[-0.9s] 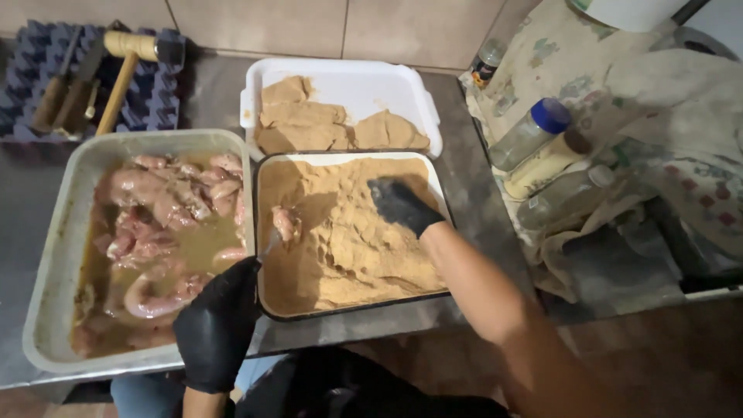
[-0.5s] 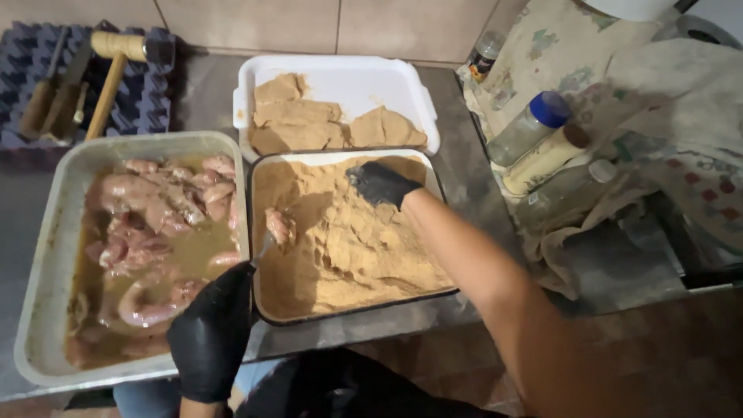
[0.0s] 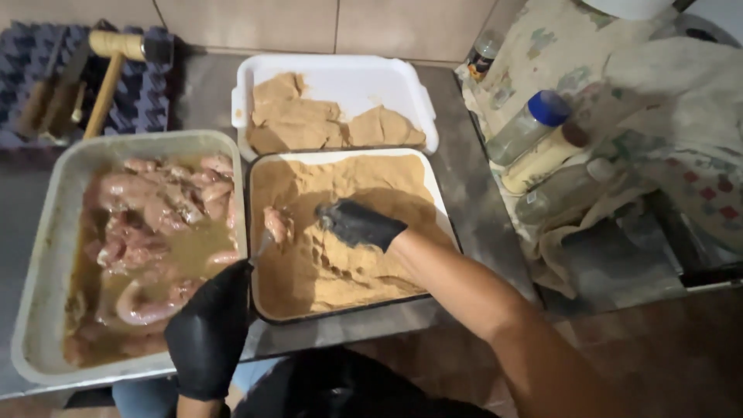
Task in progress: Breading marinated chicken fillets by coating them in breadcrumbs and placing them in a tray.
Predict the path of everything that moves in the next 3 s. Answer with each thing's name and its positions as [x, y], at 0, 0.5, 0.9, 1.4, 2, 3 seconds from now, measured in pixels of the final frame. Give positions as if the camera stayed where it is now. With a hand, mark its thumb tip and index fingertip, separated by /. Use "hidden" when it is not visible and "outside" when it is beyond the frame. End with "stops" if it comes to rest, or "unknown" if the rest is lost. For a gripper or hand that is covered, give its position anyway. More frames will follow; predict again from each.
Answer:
metal fork: [262, 246] [262, 245] [262, 248] [265, 250] [264, 243] [291, 201]
breaded chicken fillet: [362, 215] [362, 215] [367, 203] [382, 187] [283, 73] [323, 142]
partly coated pink chicken fillet: [279, 225] [278, 224] [278, 227] [279, 228] [279, 223] [308, 206]
left hand: [239, 284]/[242, 263] [248, 292]/[242, 264] [247, 288]/[242, 265] [251, 291]/[245, 266] [243, 284]/[245, 261] [283, 237]/[278, 223]
right hand: [323, 211]/[326, 221] [357, 178]/[376, 179] [370, 188]/[390, 163] [383, 145]/[418, 134] [291, 44]/[313, 48] [398, 215]/[403, 199]

